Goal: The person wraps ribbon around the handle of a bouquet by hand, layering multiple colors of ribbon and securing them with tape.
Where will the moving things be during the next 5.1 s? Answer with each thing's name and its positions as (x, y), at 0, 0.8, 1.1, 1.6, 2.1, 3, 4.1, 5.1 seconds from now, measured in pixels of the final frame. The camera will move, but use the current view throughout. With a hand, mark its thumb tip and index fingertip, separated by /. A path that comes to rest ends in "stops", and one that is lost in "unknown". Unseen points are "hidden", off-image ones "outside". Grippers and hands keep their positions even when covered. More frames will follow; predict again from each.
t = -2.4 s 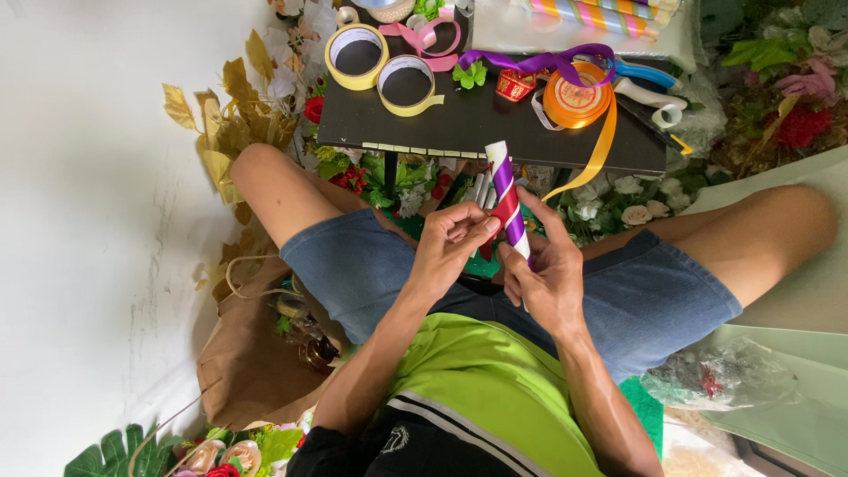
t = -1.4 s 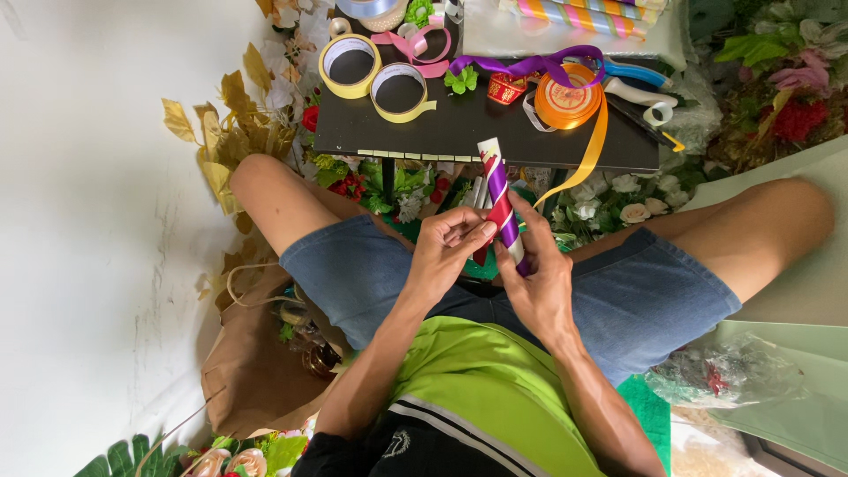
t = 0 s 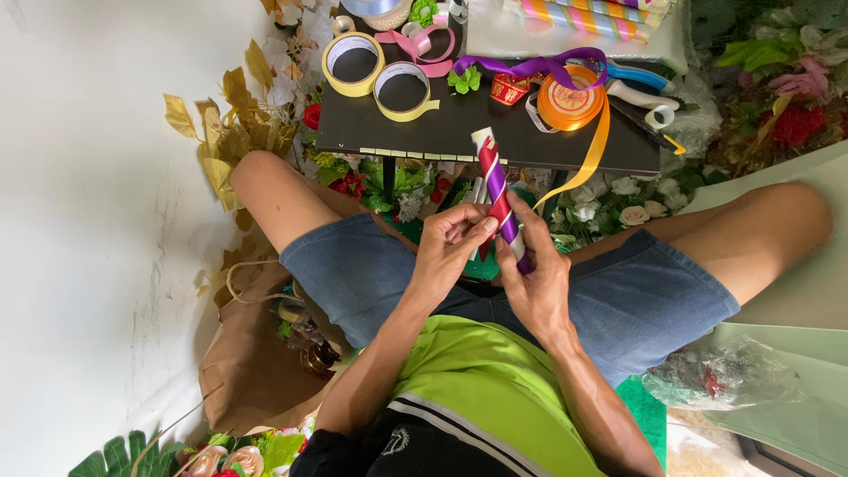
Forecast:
white tube with purple ribbon spiral: (501, 199) (502, 197) (500, 198) (489, 196) (498, 224) (498, 212) (479, 217) (476, 220)
red ribbon: (496, 216) (500, 217) (501, 219) (485, 238) (498, 224) (489, 235) (513, 222) (512, 213)
left hand: (497, 220)/(495, 231) (498, 225)/(493, 238) (501, 224)/(497, 236) (499, 228)/(497, 238) (488, 220)/(483, 197) (464, 221)/(470, 245) (476, 239)/(479, 219) (476, 230)/(487, 219)
right hand: (503, 242)/(509, 198) (503, 242)/(514, 194) (507, 244)/(523, 192) (498, 223)/(498, 184) (501, 239)/(497, 188) (520, 220)/(500, 192) (535, 216)/(538, 225) (526, 203)/(526, 210)

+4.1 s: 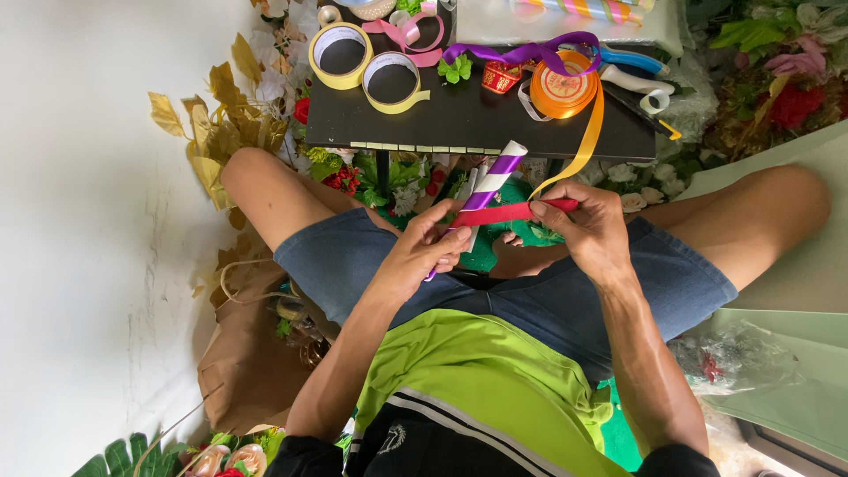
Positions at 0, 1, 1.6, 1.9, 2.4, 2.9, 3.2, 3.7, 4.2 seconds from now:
white tube with purple ribbon spiral: (474, 208) (471, 211) (471, 219) (472, 223) (473, 224) (475, 226) (470, 228) (472, 228) (477, 236)
left hand: (472, 231)/(474, 210) (471, 221)/(482, 210) (470, 222)/(487, 218) (474, 218)/(488, 205) (485, 220)/(494, 211) (485, 219)/(496, 208) (480, 222)/(492, 215) (485, 217)/(490, 207) (483, 218)/(501, 220)
right hand: (531, 206)/(534, 214) (521, 192)/(521, 199) (515, 198)/(516, 204) (516, 200)/(515, 204) (513, 200)/(512, 206) (514, 201)/(513, 205) (504, 204)/(505, 210) stops

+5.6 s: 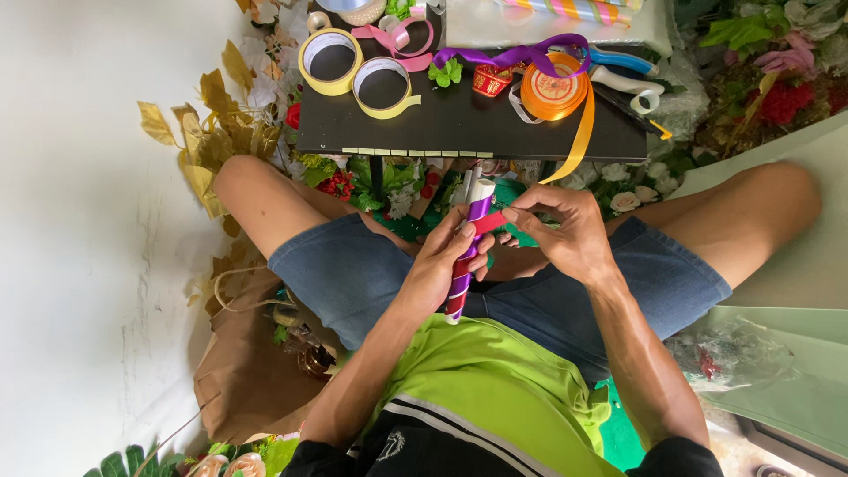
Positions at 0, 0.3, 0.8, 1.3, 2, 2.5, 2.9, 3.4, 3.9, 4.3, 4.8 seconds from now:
white tube with purple ribbon spiral: (468, 249) (468, 254) (471, 253) (468, 258) (465, 261) (465, 253) (461, 269) (422, 241) (425, 239) (437, 236) (443, 236)
red ribbon: (489, 223) (489, 224) (489, 224) (482, 230) (474, 240) (470, 237) (461, 269) (422, 253) (425, 247) (438, 247) (442, 251)
small piece of yellowish tape: (485, 155) (485, 155) (485, 155) (485, 155) (485, 155) (485, 155) (485, 155) (485, 155) (480, 155) (446, 193) (444, 194)
left hand: (473, 225)/(488, 215) (474, 226)/(493, 221) (476, 226)/(488, 213) (480, 230)/(489, 217) (480, 225)/(487, 219) (471, 227)/(483, 216) (465, 235)/(484, 230) (413, 205)/(433, 204) (419, 203)/(437, 200) (435, 195)/(455, 193) (443, 200)/(459, 200)
right hand: (506, 209)/(502, 214) (506, 208)/(503, 211) (501, 208)/(499, 211) (493, 216)/(492, 223) (485, 215)/(484, 223) (476, 219)/(478, 228) (458, 235)/(468, 212) (491, 151)/(488, 166) (489, 150)/(486, 161) (454, 186)/(458, 197) (448, 194)/(456, 197)

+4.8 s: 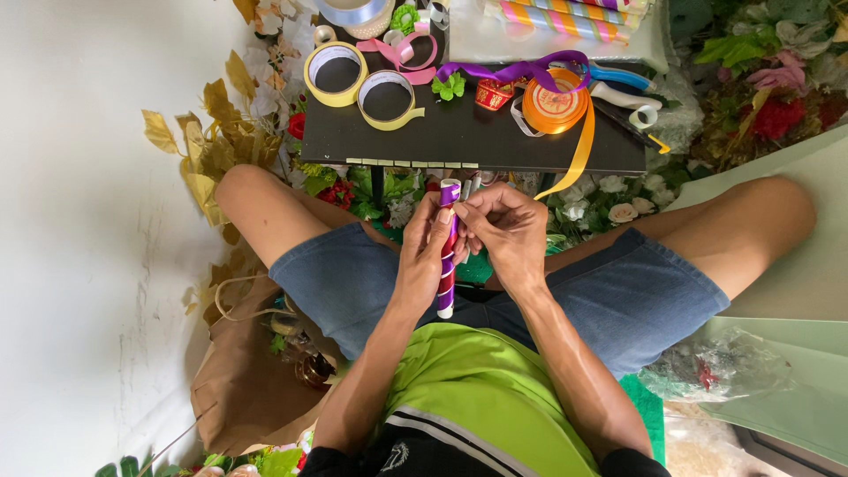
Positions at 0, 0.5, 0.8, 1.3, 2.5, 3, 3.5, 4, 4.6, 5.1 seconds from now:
white tube with purple ribbon spiral: (448, 248) (447, 248) (448, 249) (446, 250) (448, 253) (437, 247) (421, 239) (465, 188) (432, 269) (380, 272)
red ribbon: (447, 262) (447, 263) (448, 262) (448, 257) (447, 274) (439, 264) (425, 250) (473, 191) (432, 269) (380, 277)
left hand: (448, 212)/(463, 213) (446, 212)/(465, 211) (450, 207)/(470, 207) (444, 209)/(466, 213) (455, 207)/(476, 216) (416, 188)/(441, 194) (379, 187)/(415, 185) (404, 173)/(405, 156) (432, 236)/(457, 233) (370, 226)/(390, 227)
right hand: (453, 206)/(461, 210) (445, 207)/(454, 205) (447, 207)/(454, 206) (458, 202)/(460, 205) (713, 221)/(728, 139) (455, 289)/(441, 289) (451, 292)/(442, 291) (546, 197)/(527, 211) (467, 198)/(463, 188) (530, 135)/(538, 119)

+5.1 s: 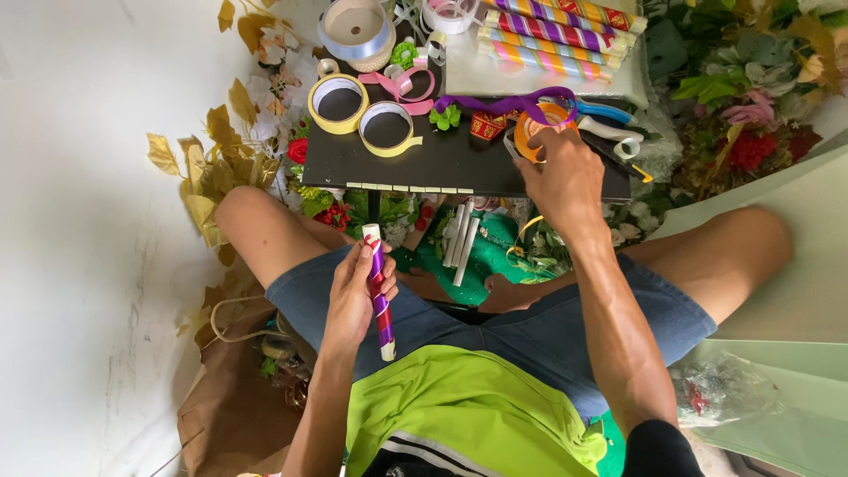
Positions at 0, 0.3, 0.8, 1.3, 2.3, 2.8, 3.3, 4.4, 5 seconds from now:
white tube with purple ribbon spiral: (379, 291) (381, 291) (389, 290) (418, 293) (454, 275) (475, 301) (473, 305) (446, 314) (440, 318)
red ribbon: (379, 297) (381, 295) (389, 295) (417, 304) (456, 288) (476, 312) (474, 310) (446, 317) (440, 319)
thin silver ribbon strip: (510, 144) (511, 124) (479, 175) (464, 269) (447, 300) (478, 292) (476, 278) (445, 304) (438, 310)
left hand: (369, 246)/(389, 248) (372, 247)/(393, 251) (388, 248)/(407, 251) (428, 254)/(443, 266) (444, 249)/(467, 234) (484, 275)/(470, 217) (475, 266)/(483, 227) (438, 264)/(450, 249) (424, 271)/(437, 258)
right hand: (524, 161)/(531, 147) (525, 122)/(520, 128) (514, 207)/(508, 209) (505, 265)/(481, 253) (466, 355)/(450, 354) (500, 289)/(493, 289) (484, 262)/(480, 258) (485, 202)/(476, 208) (469, 188)/(468, 195)

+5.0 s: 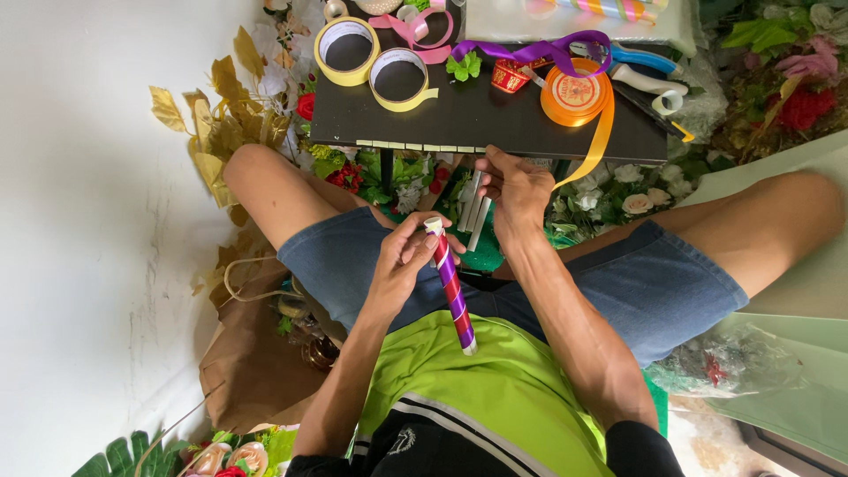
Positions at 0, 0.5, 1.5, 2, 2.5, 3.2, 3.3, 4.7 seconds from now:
white tube with purple ribbon spiral: (452, 286) (452, 287) (458, 290) (460, 290) (461, 290) (467, 290) (467, 290) (492, 227)
red ribbon: (452, 288) (452, 287) (459, 296) (462, 298) (461, 295) (467, 297) (467, 297) (487, 218)
thin silver ribbon strip: (450, 278) (450, 280) (458, 286) (460, 288) (461, 287) (467, 289) (467, 289) (481, 215)
small piece of yellowish tape: (482, 150) (470, 185) (448, 240) (452, 243) hidden hidden hidden hidden
left hand: (437, 237)/(451, 224) (439, 242)/(452, 225) (449, 249)/(459, 230) (455, 249)/(465, 229) (454, 250)/(463, 235) (466, 248)/(466, 241) (465, 248)/(466, 239) (464, 222)/(470, 226)
right hand: (488, 149)/(486, 156) (482, 185)/(485, 198) (457, 239)/(462, 238) (455, 242)/(463, 232) (472, 214)/(471, 198) (470, 229)/(455, 226) (465, 246)/(449, 227) (502, 262)/(493, 253)

